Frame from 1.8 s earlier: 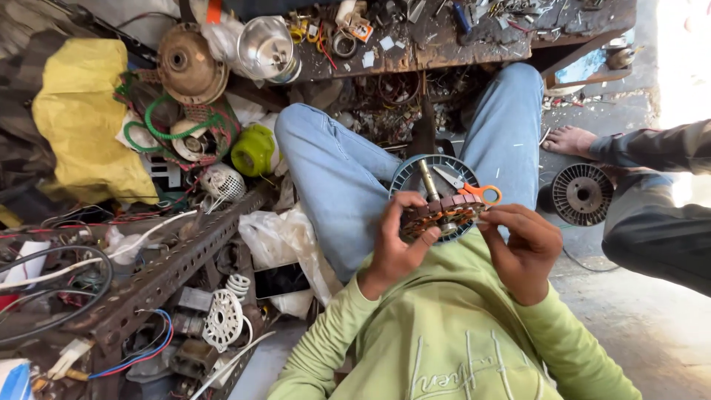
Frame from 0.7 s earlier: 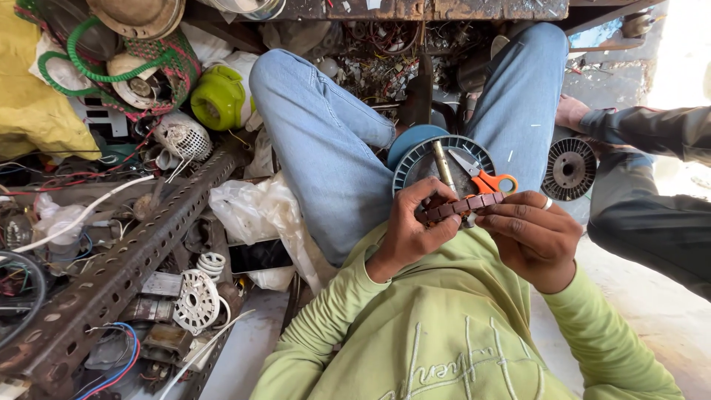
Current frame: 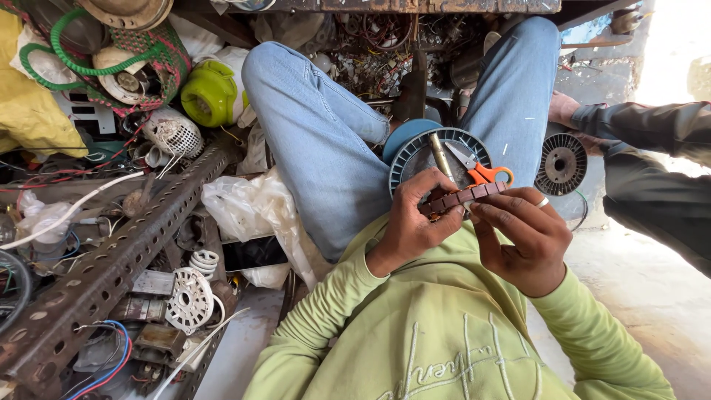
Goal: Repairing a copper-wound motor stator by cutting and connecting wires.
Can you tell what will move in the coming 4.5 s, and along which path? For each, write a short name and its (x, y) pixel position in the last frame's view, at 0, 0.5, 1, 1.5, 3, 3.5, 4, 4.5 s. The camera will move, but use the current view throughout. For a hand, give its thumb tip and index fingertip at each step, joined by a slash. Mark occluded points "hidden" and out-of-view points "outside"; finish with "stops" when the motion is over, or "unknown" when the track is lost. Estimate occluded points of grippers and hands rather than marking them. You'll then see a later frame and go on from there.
copper-wound motor stator with shaft: (464, 198) (463, 200) (462, 201) (451, 195) (441, 187) (455, 199) (464, 216) (464, 234)
left hand: (460, 208)/(452, 196) (458, 210)/(452, 196) (459, 207)/(451, 196) (458, 208)/(446, 188) (441, 199)/(434, 177) (424, 167)/(419, 155) (370, 38)/(365, 13) (377, 74)/(379, 76)
right hand: (480, 209)/(477, 203) (481, 208)/(479, 205) (484, 215)/(472, 203) (472, 211)/(490, 178) (463, 203)/(470, 206) (467, 205)/(482, 199) (470, 220)/(497, 195) (521, 224)/(550, 201)

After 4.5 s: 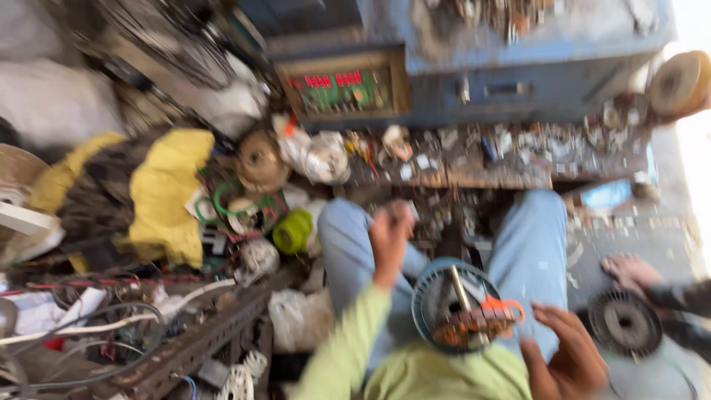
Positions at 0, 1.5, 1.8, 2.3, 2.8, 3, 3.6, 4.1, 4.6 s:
copper-wound motor stator with shaft: (473, 327) (473, 327) (473, 327) (473, 327) (473, 327) (473, 327) (473, 327) (451, 310) (446, 304)
small translucent insulation strip: (411, 211) (479, 382) (472, 370) (456, 358) (441, 347) (443, 355) (473, 362) (465, 332) (459, 307)
left hand: (407, 212)/(409, 213) (474, 390)/(472, 385) (466, 377)/(466, 377) (447, 353)/(442, 348) (440, 345)/(439, 341) (442, 349)/(441, 344) (470, 372)/(462, 371) (440, 325)/(423, 299) (438, 309)/(429, 288)
right hand: (523, 334)/(543, 314) (488, 379)/(483, 375) (478, 373)/(476, 367) (464, 339)/(467, 334) (454, 350)/(448, 344) (461, 366)/(458, 361) (479, 369)/(477, 363) (487, 339)/(489, 332) (463, 303)/(465, 304)

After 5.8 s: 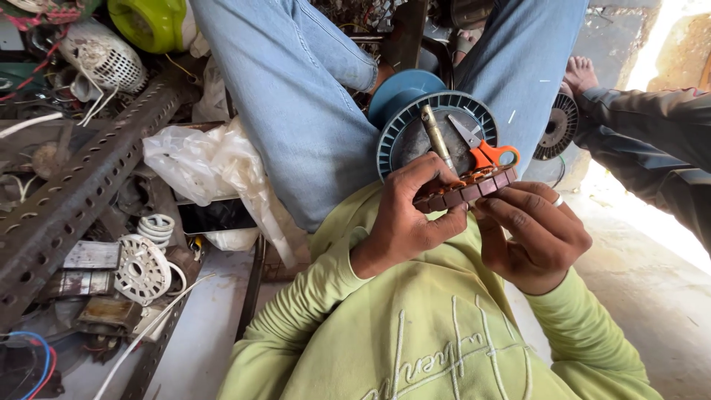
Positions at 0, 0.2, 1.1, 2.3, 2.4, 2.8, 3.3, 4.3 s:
copper-wound motor stator with shaft: (467, 190) (465, 191) (463, 198) (451, 201) (453, 202) (466, 206) (470, 210) (464, 216)
left hand: (460, 203)/(449, 189) (458, 204)/(449, 190) (457, 207)/(446, 198) (464, 230)/(440, 196) (467, 229)/(441, 197) (464, 216)/(449, 192) (484, 242)/(474, 211) outside
right hand: (483, 201)/(486, 197) (488, 201)/(486, 197) (492, 219)/(477, 204) (473, 218)/(521, 218) (473, 218)/(523, 218) (485, 211)/(507, 222) (482, 224)/(492, 222) (486, 237)/(507, 232)

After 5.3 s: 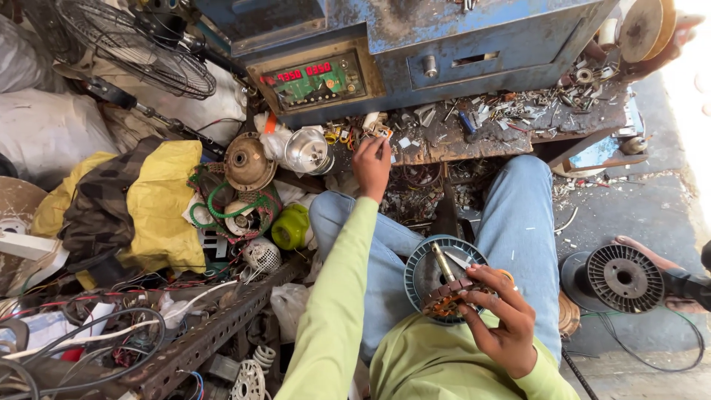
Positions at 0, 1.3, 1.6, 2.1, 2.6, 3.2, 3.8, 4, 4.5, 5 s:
copper-wound motor stator with shaft: (451, 297) (465, 295) (465, 295) (465, 295) (465, 295) (465, 295) (467, 299) stops
small translucent insulation strip: (384, 137) (469, 350) (471, 356) (461, 348) (465, 354) (470, 348) (458, 303) (441, 295) hidden hidden
left hand: (387, 143)/(385, 141) (459, 353)/(460, 353) (468, 358)/(463, 357) (449, 348)/(452, 338) (462, 351)/(456, 349) (470, 353)/(465, 346) (438, 306)/(421, 282) (435, 302)/(424, 286) (421, 301)/(417, 283) (425, 298)/(415, 292)
right hand: (461, 305)/(466, 295) (485, 347)/(477, 338) (482, 354)/(478, 348) (478, 354)/(474, 349) (476, 356)/(476, 341) (475, 345)/(479, 345) (462, 296)/(465, 294) (450, 291)/(445, 290) (454, 294)/(442, 292) (442, 297)/(435, 288)

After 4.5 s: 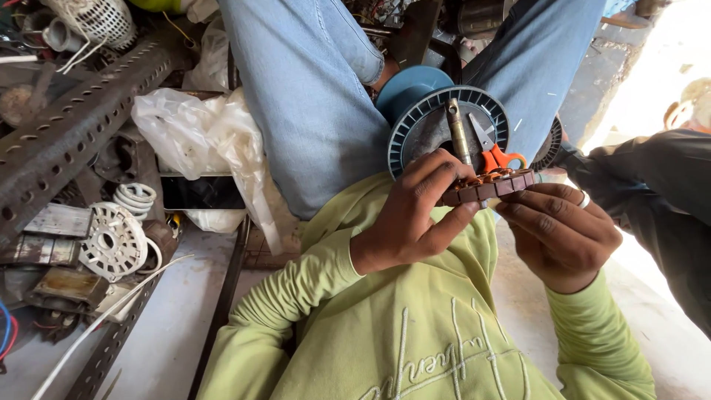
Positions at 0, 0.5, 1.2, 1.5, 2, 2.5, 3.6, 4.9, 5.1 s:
copper-wound motor stator with shaft: (487, 187) (485, 188) (484, 186) (486, 187) (483, 188) (475, 197) (480, 207) (483, 200) (485, 200)
left hand: (472, 207)/(472, 179) (471, 200)/(460, 189) (474, 200)/(461, 188) (478, 198)/(461, 187) (476, 203)/(459, 183) (471, 196)/(449, 173) (487, 229)/(475, 197) (501, 211)/(491, 192) (501, 210)/(491, 190)
right hand: (513, 202)/(503, 199) (499, 204)/(499, 193) (503, 198)/(498, 191) (504, 211)/(494, 192) (490, 198)/(515, 192) (484, 181)/(505, 175) (496, 206)/(518, 217) (504, 209)/(534, 217) (508, 207)/(543, 219)

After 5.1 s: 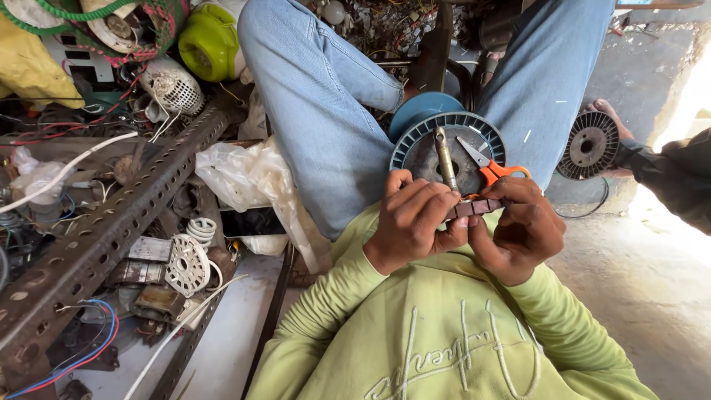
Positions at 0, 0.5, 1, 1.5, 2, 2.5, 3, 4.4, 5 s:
copper-wound motor stator with shaft: (467, 207) (465, 208) (454, 211) (451, 219) stops
small translucent insulation strip: hidden hidden hidden hidden outside (422, 108) (469, 290) (483, 310) (480, 302)
left hand: (465, 214)/(453, 197) (468, 216)/(458, 199) (451, 199)/(442, 172) outside outside (413, 145)/(399, 126) (468, 305)/(463, 284) (479, 319)/(450, 318) (476, 308)/(448, 301)
right hand: (474, 211)/(506, 220) (479, 217)/(499, 212) (488, 222)/(500, 214) (494, 234)/(514, 213) (505, 233)/(515, 220) (554, 255)/(566, 243) (483, 289)/(483, 277) (494, 305)/(484, 294) (489, 305)/(487, 294)

